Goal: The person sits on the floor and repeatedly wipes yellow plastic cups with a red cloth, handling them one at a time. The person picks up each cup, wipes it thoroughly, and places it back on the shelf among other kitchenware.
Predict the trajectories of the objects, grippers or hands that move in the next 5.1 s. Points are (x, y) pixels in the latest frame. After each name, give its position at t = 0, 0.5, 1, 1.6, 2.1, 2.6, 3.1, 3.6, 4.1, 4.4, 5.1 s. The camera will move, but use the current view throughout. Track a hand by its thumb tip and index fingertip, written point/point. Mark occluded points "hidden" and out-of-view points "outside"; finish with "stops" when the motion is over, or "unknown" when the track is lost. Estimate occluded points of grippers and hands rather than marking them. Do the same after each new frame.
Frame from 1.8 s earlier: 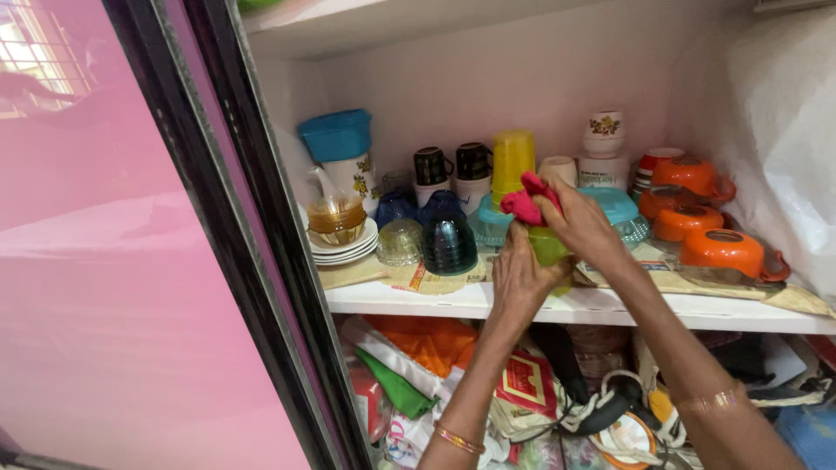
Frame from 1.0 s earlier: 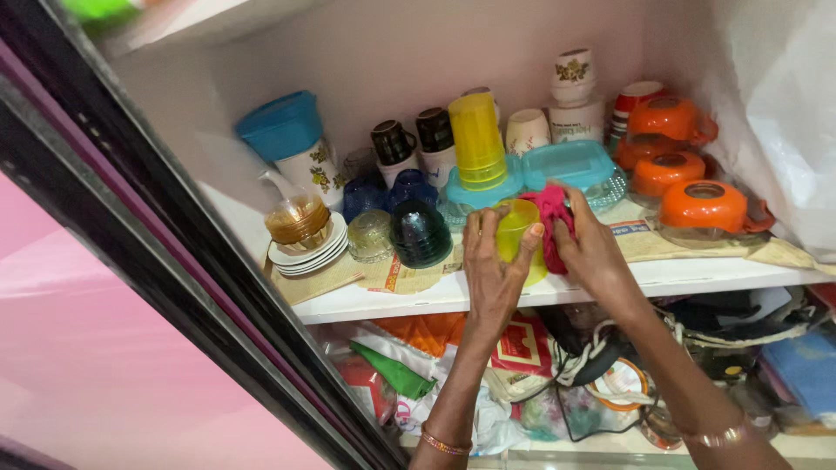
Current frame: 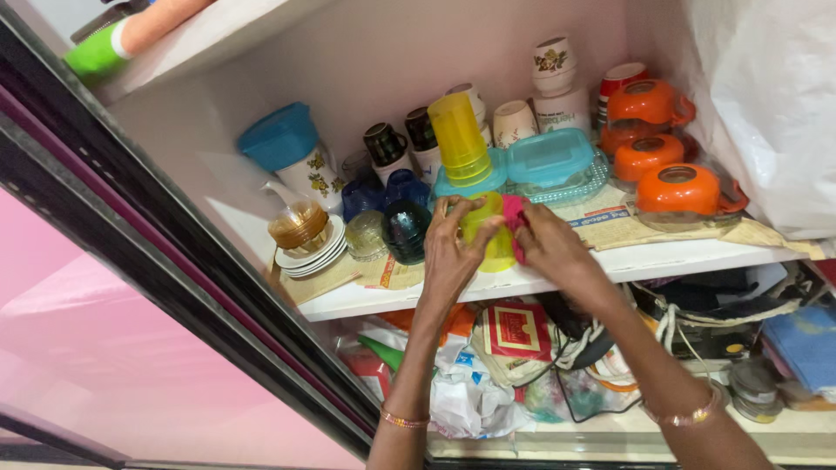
red cloth: (513, 222) (549, 213) (519, 189) (527, 208) (476, 180) (528, 215) (467, 180) (543, 207) (482, 227) (492, 234) (500, 249)
yellow plastic cup: (490, 232) (500, 217) (494, 225) (474, 225) (466, 225) (474, 230) (468, 234) (455, 233) (447, 234) (447, 234) (452, 225)
left hand: (505, 225)/(482, 201) (507, 202)/(497, 181) (496, 218)/(492, 197) (495, 219)/(475, 199) (502, 226)/(445, 186) (503, 229)/(461, 196) (507, 234)/(439, 191) (472, 222)/(430, 201) (426, 207)/(427, 208) (431, 199)/(440, 212) (447, 210)/(436, 204)
right hand: (518, 231)/(520, 207) (569, 230)/(566, 199) (523, 198)/(523, 183) (519, 210)/(510, 201) (470, 190)/(490, 190) (521, 200)/(530, 210) (472, 183)/(484, 189) (558, 191)/(559, 183) (470, 247)/(482, 235) (480, 248)/(486, 235) (506, 214)/(492, 224)

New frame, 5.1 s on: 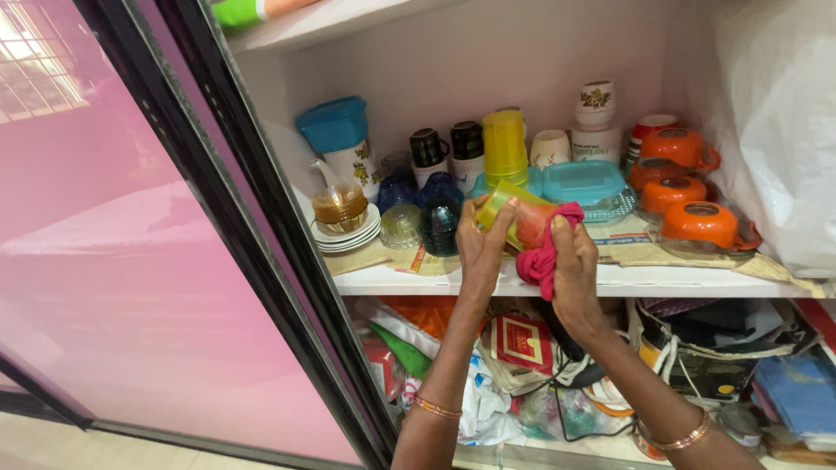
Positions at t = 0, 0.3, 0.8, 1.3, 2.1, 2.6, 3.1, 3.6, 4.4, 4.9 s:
red cloth: (545, 251) (536, 256) (501, 231) (523, 250) (523, 250) (523, 250) (523, 250) (523, 250) (542, 237) (544, 254)
yellow plastic cup: (517, 215) (510, 222) (467, 180) (521, 99) (495, 129) (499, 138) (504, 129) stops
left hand: (513, 203)/(496, 200) (504, 199)/(487, 201) (477, 164)/(431, 158) (551, 101)/(498, 69) (482, 147)/(474, 126) (488, 170)/(480, 165) (485, 166)/(481, 155) (482, 175)/(473, 141) (535, 264)/(526, 236) outside
right hand: (561, 217)/(544, 226) (546, 230)/(533, 233) (504, 245)/(516, 225) (514, 131)/(545, 93) (494, 147)/(524, 110) (514, 162)/(523, 139) (523, 164)/(524, 146) (525, 175)/(538, 152) (547, 253)/(564, 218) outside

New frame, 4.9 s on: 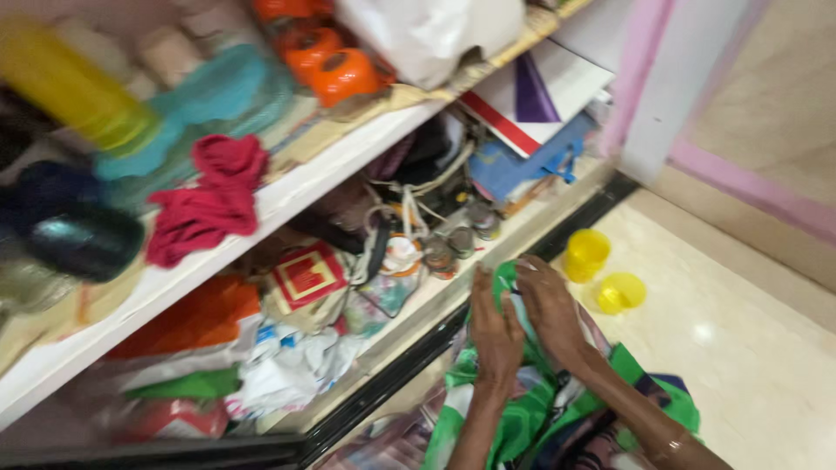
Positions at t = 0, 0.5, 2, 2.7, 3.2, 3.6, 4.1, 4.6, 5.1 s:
red cloth: (209, 198) (209, 198) (158, 150) (259, 209) (273, 175) (271, 162) (263, 156) (241, 160) (247, 130)
yellow plastic cup: (619, 292) (622, 291) (33, 319) (151, 240) (153, 243) (67, 289) (29, 356) (83, 295) (37, 246)
left hand: (507, 291)/(486, 268) (565, 333)/(562, 313) (16, 296)/(39, 276) (130, 151)/(158, 158) (118, 167)/(144, 155) (45, 199)/(60, 194) (36, 255)/(55, 248) (228, 265)/(72, 143) (103, 174)/(39, 199)
right hand: (523, 291)/(519, 266) (619, 320)/(615, 303) (153, 180)/(170, 145) (225, 235)/(215, 219) (222, 212)/(211, 192) (249, 151)/(216, 148) (227, 190)/(239, 202) (162, 163)/(188, 177) (234, 148)/(199, 87)

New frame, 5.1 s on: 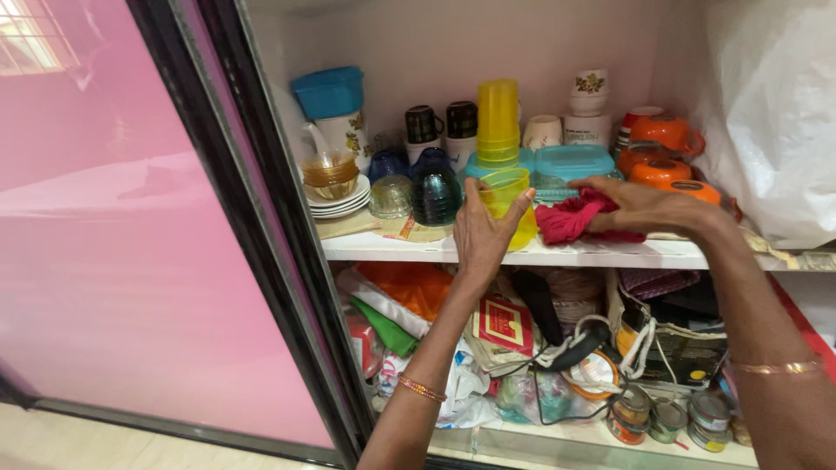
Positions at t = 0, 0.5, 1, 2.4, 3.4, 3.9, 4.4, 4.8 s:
red cloth: (577, 218) (565, 212) (566, 214) (541, 186) (563, 176) (577, 232) (559, 201) (566, 207)
yellow plastic cup: (507, 206) (497, 190) (500, 207) (527, 220) (551, 201) (546, 181) (543, 183) (540, 185)
left hand: (532, 195)/(486, 189) (517, 211)/(508, 208) (516, 210)/(503, 204) (537, 243)/(534, 240) (575, 230)/(535, 145) (526, 179)/(550, 152) (529, 199)/(537, 158) (522, 201)/(528, 172)
right hand: (580, 222)/(576, 182) (567, 223)/(581, 196) (581, 229)/(572, 190) (534, 177)/(542, 183) (569, 178)/(549, 150) (573, 200)/(557, 207) (552, 206)/(561, 205) (552, 209)/(563, 203)

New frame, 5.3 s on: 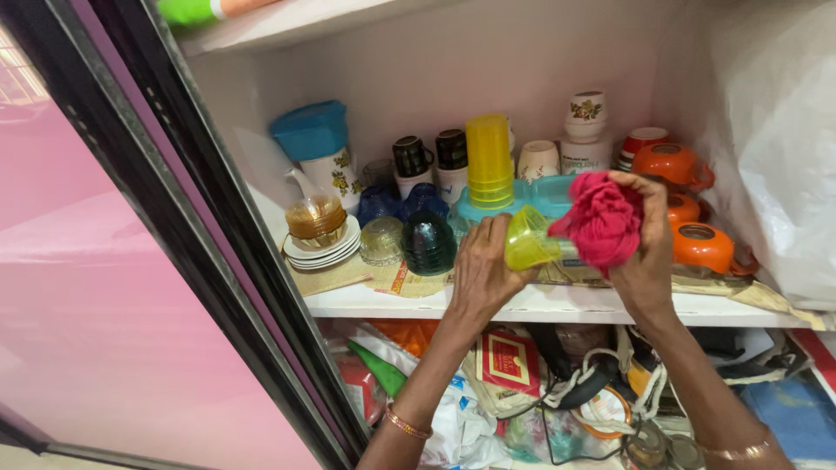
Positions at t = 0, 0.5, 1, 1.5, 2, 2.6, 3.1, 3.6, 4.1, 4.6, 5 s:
red cloth: (602, 219) (551, 245) (562, 262) (559, 284) (563, 275) (558, 269) (548, 263) (551, 265) (567, 262) (559, 247) (530, 269)
yellow plastic cup: (529, 239) (531, 251) (527, 246) (539, 261) (543, 254) (532, 243) (521, 244) (486, 232) (494, 248) stops
left hand: (539, 263)/(511, 219) (535, 275)/(522, 230) (513, 217)/(517, 219) (533, 222)/(528, 232) (542, 224)/(530, 224) (524, 209)/(520, 211) (512, 216)/(511, 217) (488, 206)/(465, 211) (511, 231)/(470, 223) (493, 232)/(467, 230) (479, 236)/(477, 236)
right hand: (586, 230)/(614, 187) (542, 279)/(540, 247) (525, 288)/(538, 285) (524, 307)/(526, 289) (524, 298)/(525, 274) (517, 292)/(528, 272) (514, 288)/(518, 265) (536, 270)/(540, 241) (596, 244)/(636, 224) (560, 241)/(562, 235) (523, 272)/(531, 253)

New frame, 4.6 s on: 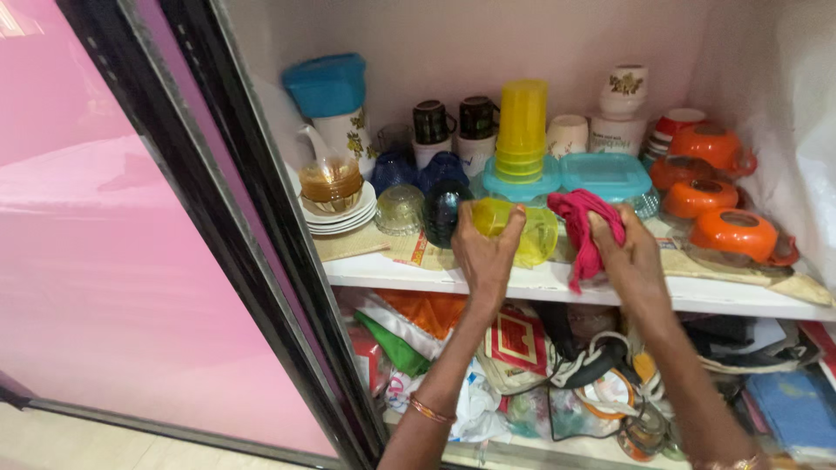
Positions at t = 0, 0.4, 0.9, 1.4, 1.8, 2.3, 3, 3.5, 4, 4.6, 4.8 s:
red cloth: (585, 228) (563, 249) (575, 257) (589, 258) (640, 244) (584, 234) (559, 205) (583, 229) (571, 223) (569, 228) (562, 243)
yellow plastic cup: (516, 230) (523, 231) (538, 232) (552, 228) (511, 217) (531, 221) (529, 219) (542, 224) (556, 236) (551, 222) (551, 226)
left hand: (522, 208)/(492, 204) (511, 210)/(505, 211) (521, 206)/(516, 209) (535, 218)/(520, 205) (529, 209)/(492, 195) (560, 226)/(505, 193) (556, 232)/(508, 210) (565, 221)/(526, 193) (563, 229)/(549, 212) (581, 220)/(554, 204) (576, 224)/(554, 210)
right hand: (589, 222)/(588, 216) (556, 252)/(563, 232) (569, 257)/(577, 236) (572, 274)/(586, 246) (626, 254)/(651, 220) (586, 215)/(586, 200) (537, 177)/(540, 166) (576, 265)/(578, 229) (584, 214)/(570, 192) (558, 244)/(571, 214) (559, 254)/(576, 216)

